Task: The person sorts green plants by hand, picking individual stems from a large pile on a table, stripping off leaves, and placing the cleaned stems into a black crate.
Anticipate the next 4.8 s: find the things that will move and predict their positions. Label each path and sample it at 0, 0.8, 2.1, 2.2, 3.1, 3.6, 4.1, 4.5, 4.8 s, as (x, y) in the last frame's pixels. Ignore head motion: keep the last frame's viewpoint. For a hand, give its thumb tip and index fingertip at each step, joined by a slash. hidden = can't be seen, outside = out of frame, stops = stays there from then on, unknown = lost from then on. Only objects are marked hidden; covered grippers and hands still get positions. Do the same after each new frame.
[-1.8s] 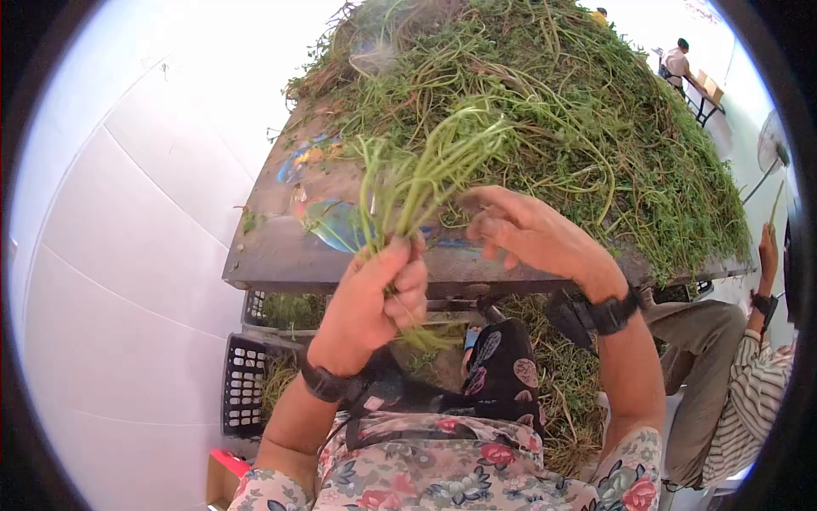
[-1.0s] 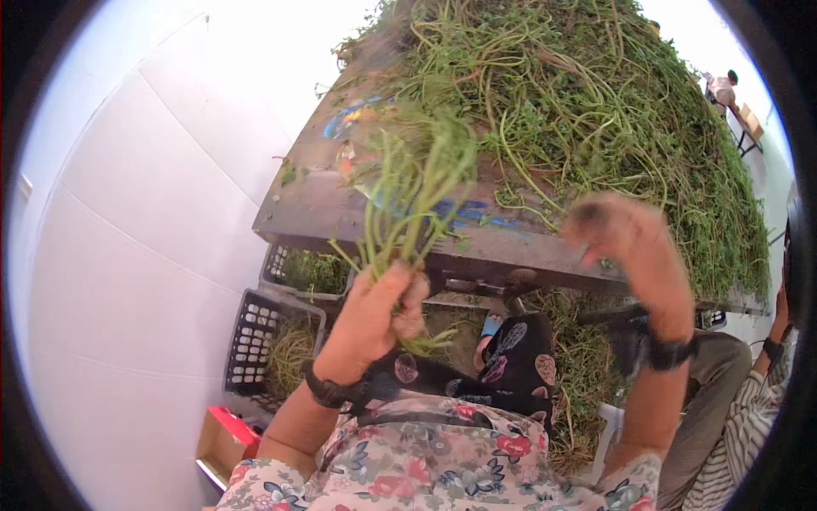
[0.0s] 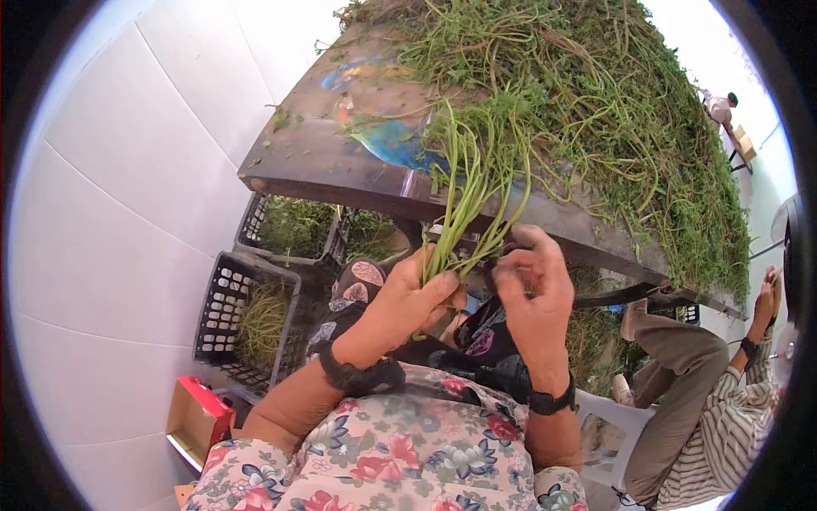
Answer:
bunch of green plant stems: (470, 215) (478, 225) (482, 237) (474, 234) (473, 246) (490, 244) (480, 241) (487, 245) (491, 246)
left hand: (455, 273)/(463, 265) (442, 292)/(439, 271) (441, 288)/(427, 281) (430, 283)/(417, 274) (419, 292)/(413, 270) (439, 289)/(434, 275) (429, 286)/(419, 283) (428, 296)/(428, 285) (422, 295)/(425, 279)
right hand: (504, 271)/(519, 237) (471, 254)/(466, 255) (610, 245)/(613, 235) (625, 244)/(627, 229) (539, 253)/(536, 239) (598, 209)/(596, 202) (537, 258)/(540, 234) (546, 245)/(546, 236) (643, 172)/(628, 164)

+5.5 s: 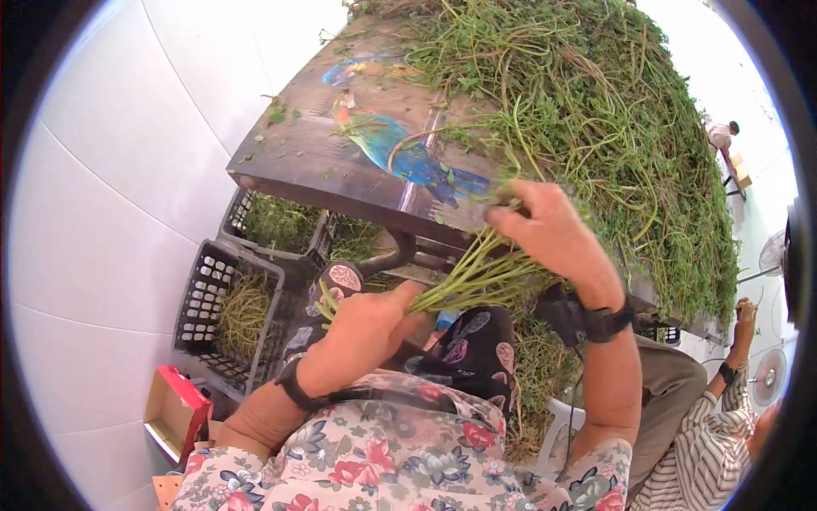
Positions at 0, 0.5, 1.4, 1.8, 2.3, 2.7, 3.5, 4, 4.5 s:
bunch of green plant stems: (483, 271) (479, 273) (487, 278) (471, 271) (471, 262) (463, 268) (420, 322) (412, 311) (436, 315)
left hand: (416, 316)/(420, 296) (417, 316)/(419, 295) (421, 318)/(426, 297) (409, 311)/(411, 292) (392, 303)/(396, 284) (398, 310)/(401, 290) (340, 352)/(355, 321) (321, 337)/(332, 312) (355, 352)/(365, 328)
right hand: (492, 218)/(500, 209) (535, 222)/(531, 204) (509, 199)/(514, 209) (546, 169)/(540, 166) (585, 190)/(575, 180) (652, 174)/(649, 163) (516, 306)/(513, 269) (551, 304)/(551, 280) (577, 245)/(577, 235)

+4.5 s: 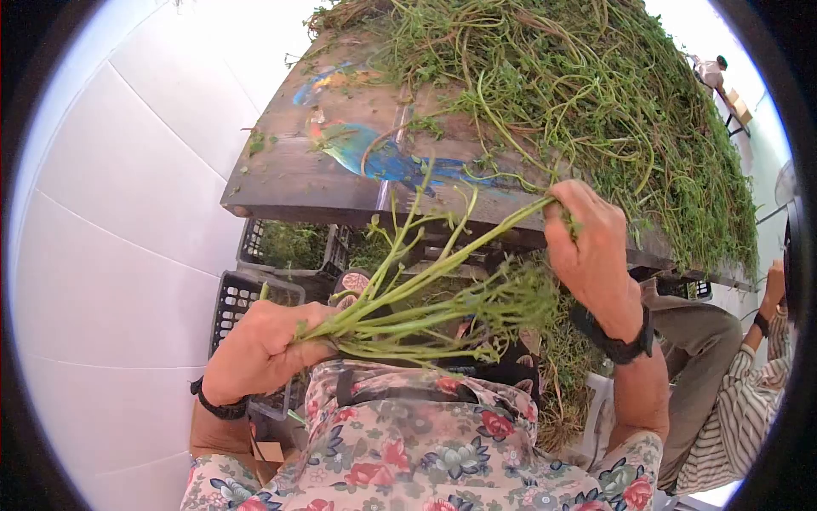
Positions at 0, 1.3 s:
bunch of green plant stems: (411, 304) (385, 322)
left hand: (340, 349)/(347, 326) (316, 357)/(331, 347)
right hand: (557, 208)/(556, 197) (482, 296)/(457, 273)

